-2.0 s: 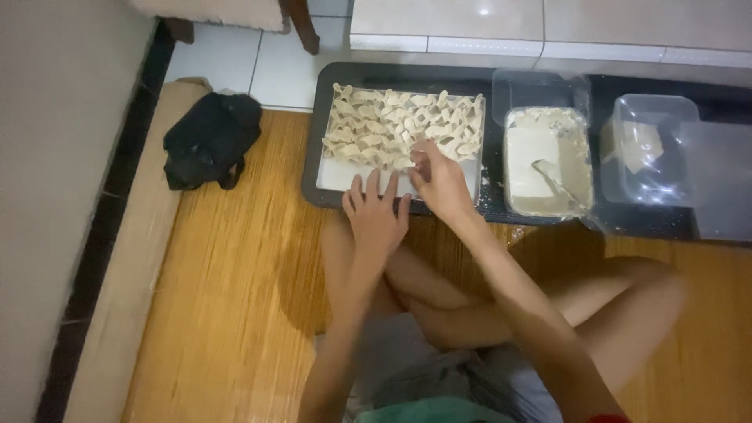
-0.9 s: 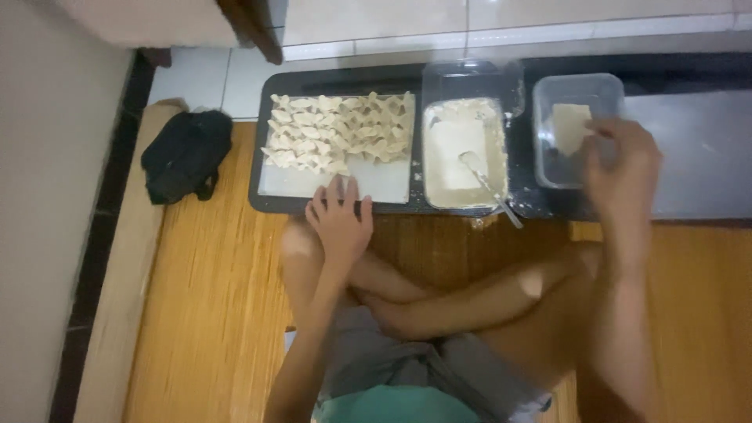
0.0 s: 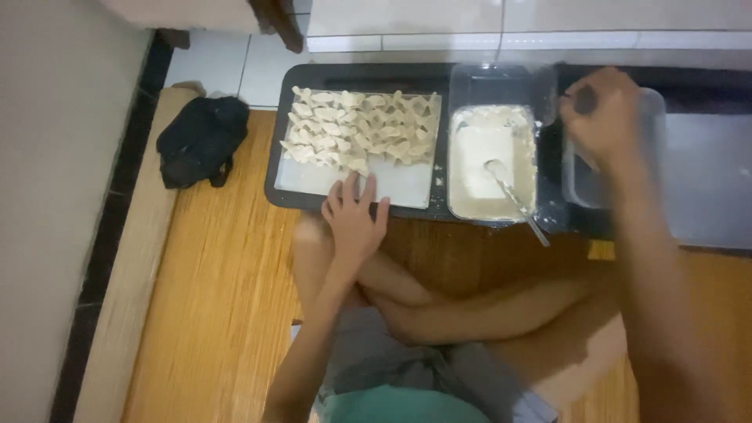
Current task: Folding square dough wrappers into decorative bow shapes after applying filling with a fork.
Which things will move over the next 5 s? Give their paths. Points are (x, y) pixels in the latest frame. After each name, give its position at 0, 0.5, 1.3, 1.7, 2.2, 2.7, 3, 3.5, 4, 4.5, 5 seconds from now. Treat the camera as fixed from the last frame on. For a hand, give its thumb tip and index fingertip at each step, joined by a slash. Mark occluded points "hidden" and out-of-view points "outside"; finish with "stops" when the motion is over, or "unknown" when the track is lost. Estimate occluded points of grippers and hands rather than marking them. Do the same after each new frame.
square dough wrapper: hidden hidden hidden hidden (553, 48) (422, 156) (420, 198) (421, 218) (423, 203) (396, 180) (413, 178)
left hand: (386, 202)/(372, 176) (421, 191)/(416, 166) (570, 134)/(572, 104) (573, 108)/(568, 100) (550, 24)/(547, 41) (410, 159)/(415, 138) (415, 207)/(414, 182) (414, 227)/(413, 203) (414, 212)/(413, 188) (388, 194)/(391, 161) (404, 193)/(409, 163)
right hand: (568, 102)/(574, 96) (568, 89)/(572, 86) (618, 88)/(629, 82) (627, 84)/(627, 83) (596, 95)/(603, 91) (565, 105)/(556, 82) (560, 103)/(558, 72) (584, 90)/(582, 61) (550, 135)/(541, 116) (400, 100)/(390, 80) (463, 195)/(467, 174)

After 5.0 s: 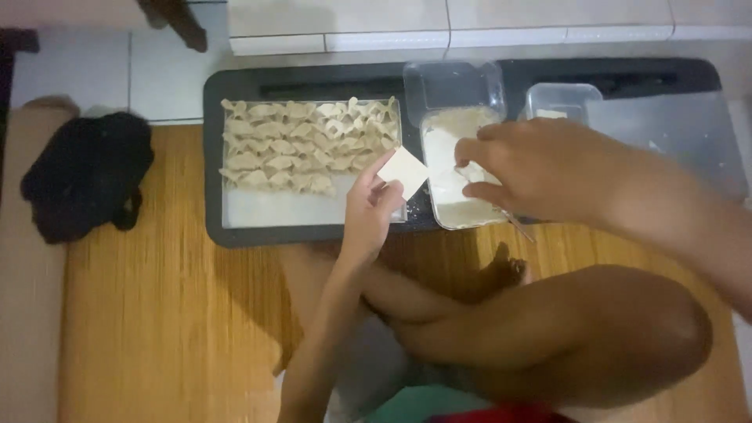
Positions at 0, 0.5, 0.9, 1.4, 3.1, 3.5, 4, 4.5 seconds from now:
metal fork: (505, 214) (483, 229) (496, 197) (481, 175) hidden (519, 127) (550, 118) (575, 115)
square dough wrapper: (403, 173) (421, 194) (427, 176) (412, 174) (420, 172) (421, 181) (426, 185) (421, 189)
left hand: (397, 190)/(395, 157) (421, 205)/(408, 178) (424, 189)/(406, 156) (407, 187)/(394, 156) (411, 188)/(403, 154) (412, 197)/(404, 164) (414, 197)/(410, 169) (411, 201)/(406, 172)
right hand: (476, 186)/(474, 164) (496, 234)/(497, 228) (504, 204)/(520, 191) (525, 208)/(510, 195) unknown

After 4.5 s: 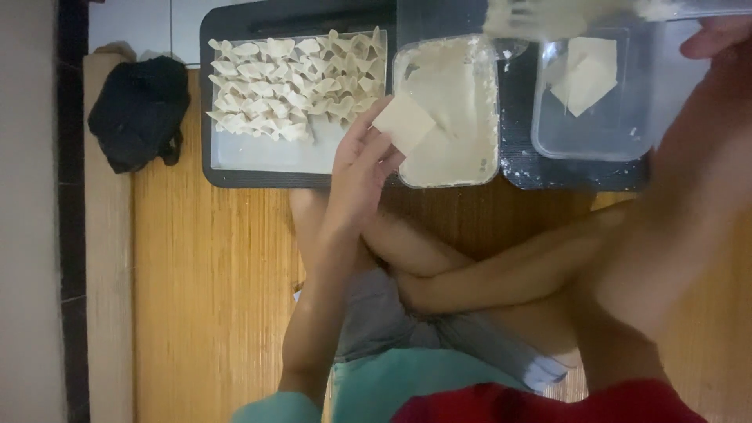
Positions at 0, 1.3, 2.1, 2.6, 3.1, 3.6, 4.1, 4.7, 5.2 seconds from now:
metal fork: (640, 9) (561, 36) (520, 72) (503, 62) (493, 54) (538, 26) (586, 58) (573, 65) (643, 28)
square dough wrapper: (404, 123) (408, 108) (396, 100) (398, 100) (403, 101) (408, 90) (438, 109) (437, 113) (424, 95)
left hand: (387, 138)/(389, 101) (378, 123)/(392, 87) (375, 121)/(383, 77) (377, 124)/(390, 87) (387, 129)/(398, 93) (400, 117)/(409, 85) (417, 122)/(422, 75) (415, 126)/(423, 85) (401, 115)/(405, 72)
right hand: outside/(709, 52) outside (577, 52)/(576, 46) (615, 15)/(607, 28) outside outside outside outside/(639, 9) outside

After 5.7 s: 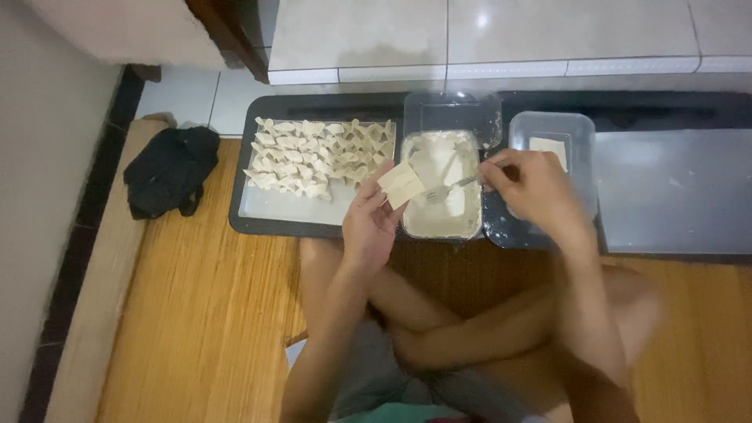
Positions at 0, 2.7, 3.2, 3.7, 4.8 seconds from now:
metal fork: (461, 183) (479, 203) (479, 203) (479, 203) (467, 202)
square dough wrapper: (401, 184) (412, 224) (401, 224) (402, 234) (403, 220)
left hand: (381, 191)/(385, 163) (394, 228)/(405, 200) (388, 222)/(392, 199) (388, 231)/(398, 208) (389, 215)/(396, 199)
right hand: (485, 169)/(485, 176) (598, 284)/(611, 269) unknown

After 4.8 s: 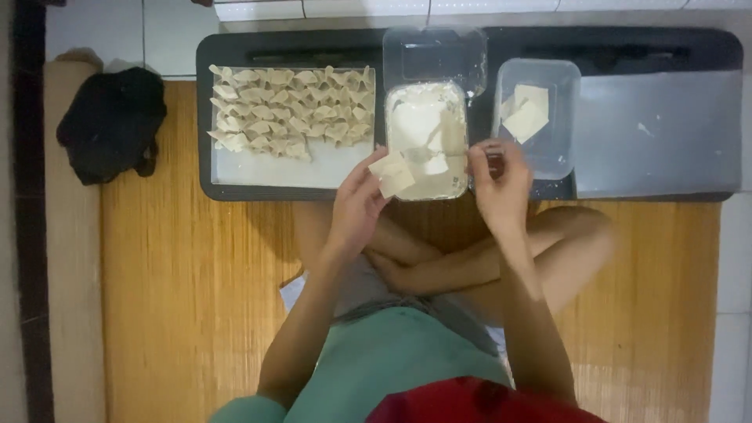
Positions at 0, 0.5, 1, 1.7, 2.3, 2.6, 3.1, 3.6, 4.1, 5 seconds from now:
metal fork: (461, 154) (467, 148) (508, 138) (525, 148) (470, 166) (473, 158) (489, 155) (549, 147) (480, 167) (498, 187)
square dough wrapper: (391, 174) (388, 177) (392, 178) (392, 176) (392, 175) (393, 177) (392, 178) (400, 174) (413, 179) (415, 175)
left hand: (377, 171)/(382, 148) (376, 175)/(377, 151) (376, 183)/(382, 158) (375, 180)/(383, 154) (376, 174)/(380, 151) (378, 176)/(380, 152) (378, 176)/(379, 152) (381, 177)/(393, 153) (381, 173)/(407, 152) (395, 181)/(409, 152)
right hand: (474, 148)/(475, 150) (499, 138)/(486, 137) (546, 137)/(548, 123) (567, 145)/(570, 129) (491, 157)/(486, 153) (497, 150)/(491, 147) (532, 145)/(519, 144) (611, 146)/(606, 137) (536, 157)/(527, 150) (544, 200)/(541, 192)

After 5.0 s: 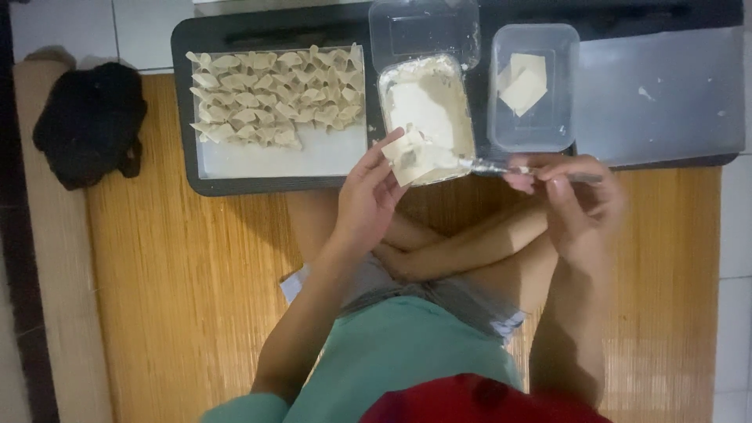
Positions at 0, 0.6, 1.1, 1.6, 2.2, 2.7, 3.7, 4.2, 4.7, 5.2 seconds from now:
metal fork: (499, 168) (487, 167) (536, 145) (480, 140) (462, 157) (439, 147) stops
square dough wrapper: (409, 157) (407, 155) (402, 151) (387, 159) (397, 155) (415, 164) (422, 162) (415, 174) (419, 192) (425, 206)
left hand: (388, 164)/(401, 133) (389, 161)/(397, 128) (381, 156)/(388, 126) (364, 162)/(376, 131) (361, 157)/(383, 119) (382, 158)/(405, 124) (399, 187)/(413, 126) (431, 198)/(412, 144) (429, 203)/(412, 156) (417, 208)/(403, 158)
right hand: (549, 180)/(546, 172) (545, 170)/(540, 168) (607, 156)/(601, 151) (515, 149)/(502, 144) (476, 171)/(483, 160) (429, 187)/(449, 149) (446, 177)/(462, 172) (430, 193)/(452, 190) (434, 193)/(451, 199) (445, 187)/(453, 203)

